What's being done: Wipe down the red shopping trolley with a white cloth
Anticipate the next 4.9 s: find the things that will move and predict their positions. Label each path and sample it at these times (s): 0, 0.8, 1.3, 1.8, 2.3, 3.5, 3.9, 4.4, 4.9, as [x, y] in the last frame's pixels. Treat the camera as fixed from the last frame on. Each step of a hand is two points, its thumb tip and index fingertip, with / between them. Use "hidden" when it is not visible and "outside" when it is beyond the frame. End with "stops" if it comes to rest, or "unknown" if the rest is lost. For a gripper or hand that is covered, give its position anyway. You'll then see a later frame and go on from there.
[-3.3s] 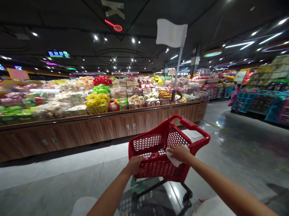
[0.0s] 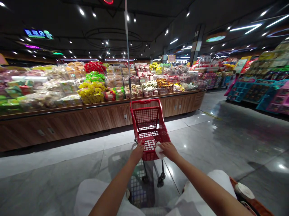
red shopping trolley: hidden [149, 131] [149, 131] [150, 131] [151, 130] [156, 133] [155, 133] [153, 135] [152, 138]
white cloth: [159, 151] [156, 152] [146, 156] [159, 150] [169, 148] [172, 157] [162, 155] [176, 144] [155, 144]
right hand: [159, 152]/[156, 146] [161, 129]/[163, 132] [146, 156]/[143, 147] [160, 152]/[157, 146] [170, 148]/[165, 145] [171, 159]/[166, 153] [162, 154]/[158, 146] [177, 144]/[176, 140] [154, 142]/[151, 137]

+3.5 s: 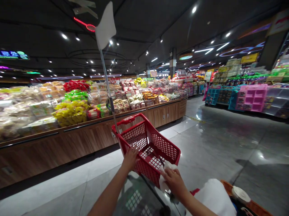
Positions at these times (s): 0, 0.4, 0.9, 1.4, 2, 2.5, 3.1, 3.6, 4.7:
red shopping trolley: [145, 150] [145, 151] [143, 153] [141, 157] [141, 155] [141, 158] [143, 157] [142, 157] [144, 158]
white cloth: [166, 176] [155, 176] [168, 159] [145, 164] [155, 161] [161, 165] [133, 164] [172, 161] [125, 161]
left hand: [138, 161]/[141, 149] [134, 158]/[136, 154] [127, 157]/[126, 153] [125, 163]/[123, 161] [125, 160]/[125, 156] [124, 163]/[124, 160] [124, 160]/[126, 157] [127, 160]/[128, 158] [115, 163]/[116, 147]
right hand: [165, 179]/[158, 172] [155, 175]/[149, 166] [169, 159]/[168, 155] [144, 162]/[140, 157] [151, 160]/[148, 154] [163, 163]/[158, 157] [132, 160]/[130, 156] [170, 159]/[167, 154] [125, 162]/[121, 152]

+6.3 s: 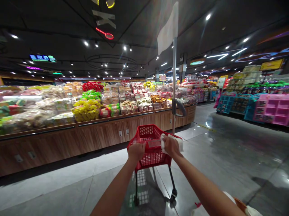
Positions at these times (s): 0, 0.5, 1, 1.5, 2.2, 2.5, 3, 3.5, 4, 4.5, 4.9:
red shopping trolley: [151, 148] [147, 149] [148, 148] [147, 148] [147, 148] [147, 147] [144, 148] [142, 152] [141, 156] [147, 157] [149, 155]
white cloth: [167, 143] [167, 143] [164, 145] [157, 144] [165, 144] [157, 143] [166, 142] [177, 147] [176, 145] [149, 163] [172, 151]
left hand: [145, 142]/[141, 148] [142, 148]/[141, 153] [141, 147]/[140, 152] [141, 147]/[139, 151] [138, 148]/[139, 148] [136, 146]/[139, 148] [153, 150]/[153, 143] [142, 154]/[143, 149] [128, 165]/[127, 158] [130, 173]/[130, 170] [133, 169]/[135, 168]
right hand: [164, 138]/[163, 138] [166, 139]/[164, 138] [162, 145]/[160, 137] [152, 147]/[148, 137] [160, 142]/[156, 140] [146, 150]/[143, 143] [159, 147]/[156, 146] [165, 148]/[163, 143] [164, 149]/[162, 142] [141, 169]/[137, 163] [165, 154]/[162, 148]

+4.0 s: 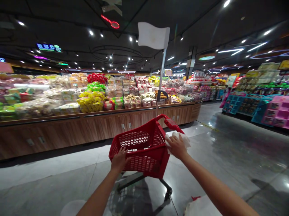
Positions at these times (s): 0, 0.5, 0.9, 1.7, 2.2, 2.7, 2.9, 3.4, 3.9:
red shopping trolley: [142, 149] [148, 150] [150, 149] [161, 147] [164, 145] [163, 140] [160, 141] [152, 145] [147, 141]
white cloth: [178, 141] [150, 157] [174, 146] [160, 163] [164, 173] [158, 163] [161, 168] [156, 171] [153, 170]
left hand: [130, 157]/[129, 150] [131, 164]/[132, 162] [135, 160]/[136, 160] [137, 170]/[137, 163] [154, 170]/[152, 163] [145, 163]/[151, 155] [143, 164]/[149, 158] [134, 172]/[142, 160] [148, 169]/[148, 158]
right hand: [166, 144]/[164, 137] [142, 161]/[138, 155] [167, 149]/[164, 143] [154, 166]/[149, 161] [160, 175]/[157, 167] [157, 164]/[153, 155] [161, 168]/[161, 161] [157, 170]/[155, 162] [155, 161]/[152, 152]

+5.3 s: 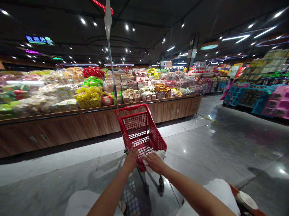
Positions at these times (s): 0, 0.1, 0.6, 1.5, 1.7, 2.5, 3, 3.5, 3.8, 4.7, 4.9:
red shopping trolley: [141, 136] [141, 136] [142, 137] [147, 140] [148, 139] [148, 142] [146, 140] [146, 141] [146, 141] [150, 145] [152, 144]
white cloth: [154, 158] [157, 160] [150, 163] [168, 164] [170, 163] [170, 170] [160, 169] [152, 160] [147, 160] [163, 157] [156, 151]
left hand: [140, 166]/[141, 153] [140, 167]/[141, 153] [137, 166]/[141, 155] [133, 148]/[139, 137] [134, 144]/[138, 135] [133, 152]/[136, 138] [132, 149]/[136, 139] [136, 155]/[137, 140] [136, 156]/[137, 142] [128, 142]/[132, 136] [132, 139]/[134, 138]
right hand: [148, 163]/[144, 157] [154, 161]/[151, 156] [144, 167]/[141, 160] [167, 168]/[164, 155] [166, 163]/[163, 154] [160, 165]/[155, 158] [158, 170]/[156, 161] [145, 154]/[142, 147] [153, 165]/[149, 153] [169, 158]/[162, 149] [151, 156]/[150, 142]

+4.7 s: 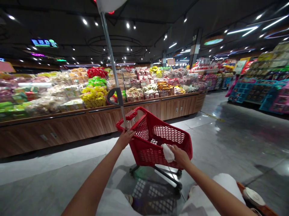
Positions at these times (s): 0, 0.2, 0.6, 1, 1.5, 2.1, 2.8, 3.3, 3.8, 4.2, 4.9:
red shopping trolley: [155, 141] [157, 140] [159, 144] [160, 144] [163, 147] [168, 146] [167, 145] [168, 145] [168, 145] [163, 135] [157, 127]
white cloth: [168, 153] [161, 147] [155, 149] [149, 146] [164, 152] [163, 149] [160, 147] [150, 141] [155, 143] [154, 139] [155, 126]
left hand: [134, 138]/[137, 133] [137, 136]/[139, 135] [138, 139]/[140, 138] [141, 140]/[143, 139] [127, 129]/[129, 128] [131, 130]/[135, 128] [131, 128]/[135, 128] [132, 128]/[136, 127] [131, 128]/[134, 126] [140, 129]/[140, 126] [151, 128]/[153, 124]
right hand: [174, 153]/[166, 145] [156, 151]/[155, 138] [155, 148]/[152, 143] [146, 146]/[146, 139] [161, 149]/[158, 143] [160, 147]/[160, 141] [162, 146]/[156, 140] [146, 142]/[144, 135] [155, 144]/[149, 139] [152, 139]/[148, 133] [156, 124]/[154, 122]

